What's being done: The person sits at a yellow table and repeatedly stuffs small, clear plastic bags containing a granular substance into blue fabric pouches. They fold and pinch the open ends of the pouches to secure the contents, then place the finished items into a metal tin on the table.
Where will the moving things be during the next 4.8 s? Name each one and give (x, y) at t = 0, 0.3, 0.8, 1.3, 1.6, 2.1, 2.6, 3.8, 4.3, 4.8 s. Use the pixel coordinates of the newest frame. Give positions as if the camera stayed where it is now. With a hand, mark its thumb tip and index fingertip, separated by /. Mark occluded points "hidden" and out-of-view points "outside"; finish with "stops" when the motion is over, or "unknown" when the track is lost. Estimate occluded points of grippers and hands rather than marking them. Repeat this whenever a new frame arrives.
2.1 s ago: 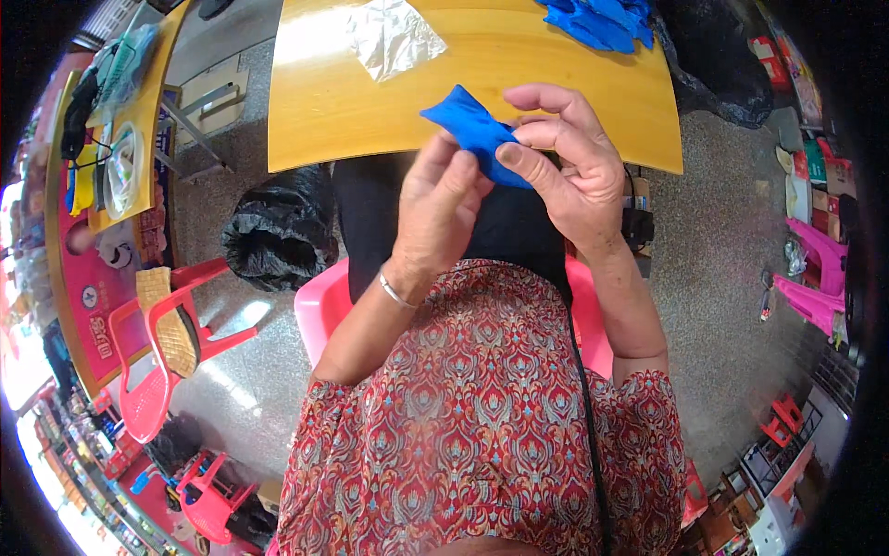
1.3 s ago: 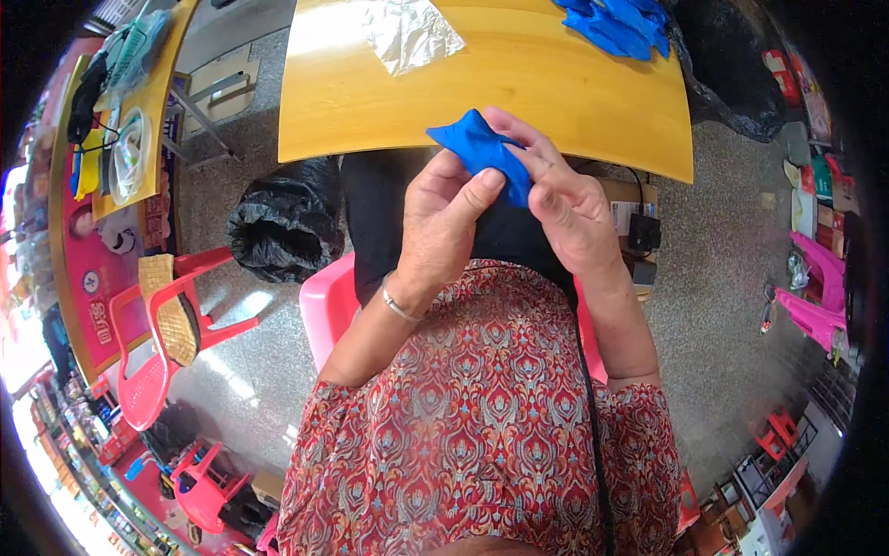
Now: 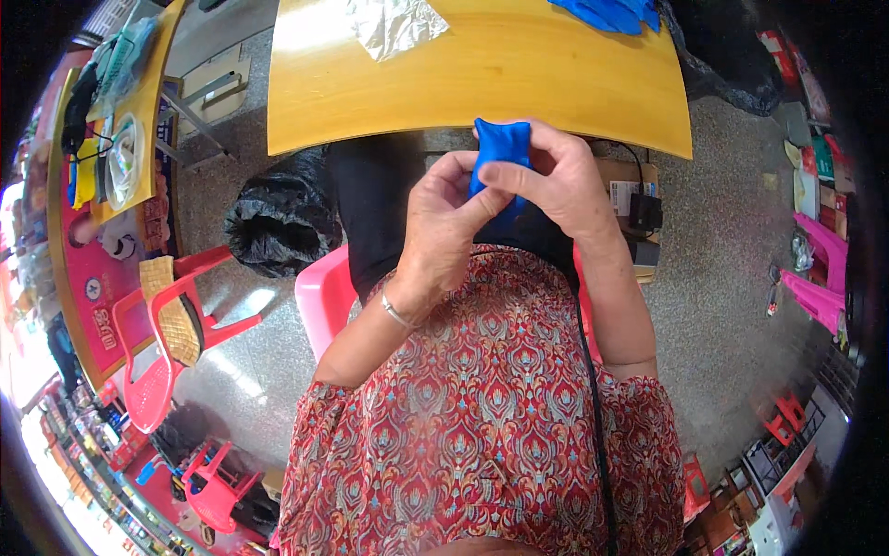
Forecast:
stuffed blue fabric pouch: (500, 160) (506, 156) (483, 152) (475, 146) (466, 141) (460, 139) (478, 139) (496, 158) (483, 155) (469, 155)
left hand: (509, 185)/(496, 161) (507, 186)/(495, 166) (474, 159)/(468, 139) (456, 147)/(461, 130) (431, 122)/(450, 108) (454, 153)/(427, 106) (454, 154)/(445, 112) (466, 163)/(473, 138) (446, 150)/(460, 139) (441, 144)/(455, 143)
right hand: (491, 159)/(488, 134) (509, 139)/(504, 116) (509, 138)/(505, 128) (503, 124)/(505, 110) (513, 121)/(499, 117) (508, 121)/(495, 125) (512, 123)/(495, 130) (485, 188)/(480, 149) (488, 181)/(483, 144) (482, 178)/(479, 151)

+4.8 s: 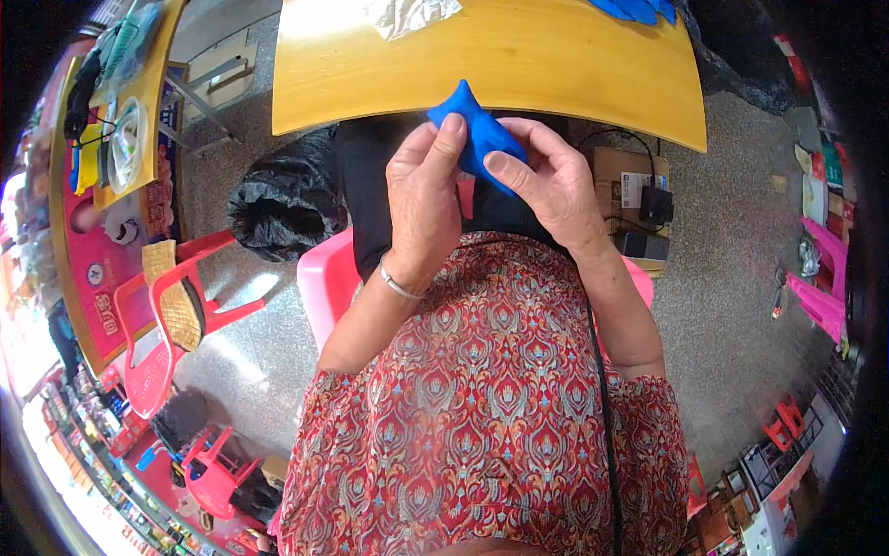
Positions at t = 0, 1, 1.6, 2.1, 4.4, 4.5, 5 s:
stuffed blue fabric pouch: (481, 135) (541, 130) (473, 137) (462, 122) (473, 121) (470, 129) (539, 121)
left hand: (451, 122)/(466, 123) (450, 110)/(485, 100) (469, 117)/(510, 110) (415, 94)/(493, 77) (438, 99)/(443, 76) (437, 113)/(446, 95) (374, 119)/(390, 110)
right hand: (494, 158)/(490, 132) (538, 120)/(527, 110) (496, 74)/(484, 56) (495, 129)/(492, 108) (502, 152)/(511, 126) (510, 152)/(512, 130) (566, 108)/(566, 101)

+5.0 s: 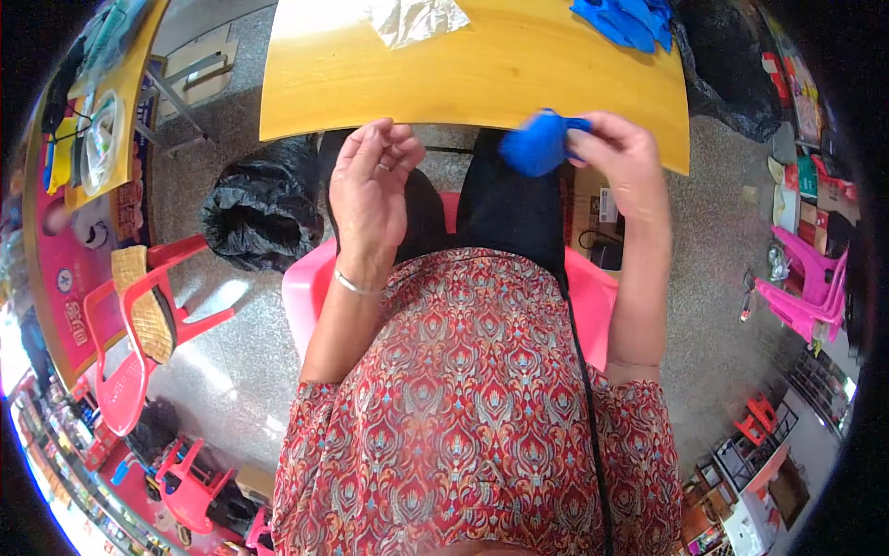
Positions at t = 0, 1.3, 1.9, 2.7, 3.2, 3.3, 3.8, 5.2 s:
stuffed blue fabric pouch: (536, 143) (481, 160) (503, 163) (505, 156) (504, 144) (501, 149) (501, 151) (482, 133)
left hand: (371, 132)/(388, 123) (472, 162)/(475, 132) (482, 154)/(482, 124) (503, 146)/(500, 126) (504, 142)/(498, 110) (501, 144)/(498, 122) (472, 123)/(478, 115) (479, 135)/(490, 124)
right hand: (565, 132)/(563, 124) (508, 187)/(515, 159) (507, 203)/(526, 160) (516, 192)/(530, 170) (530, 167)/(553, 132) (529, 166)/(544, 131) (519, 166)/(531, 134) (510, 168)/(516, 146)

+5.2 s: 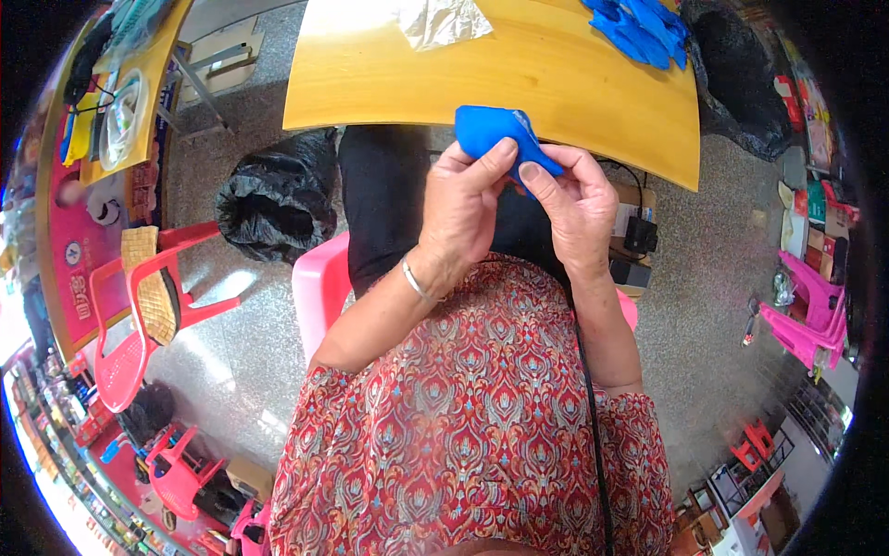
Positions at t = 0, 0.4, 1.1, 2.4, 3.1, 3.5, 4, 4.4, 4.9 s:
stuffed blue fabric pouch: (501, 136) (493, 143) (497, 133) (505, 141) (608, 71) (646, 3) hidden hidden hidden
left hand: (498, 137)/(509, 127) (476, 126)/(498, 132) (473, 121)/(498, 114) (466, 117)/(489, 108) (483, 128)/(482, 111) (442, 128)/(449, 121) (418, 116)/(420, 106) (350, 118)/(350, 107) (343, 109)/(344, 100)
right hand: (526, 171)/(533, 151) (510, 175)/(521, 154) (523, 164)/(526, 140) (525, 159)/(528, 143) (627, 90)/(630, 79) (654, 11)/(670, 9) outside outside outside

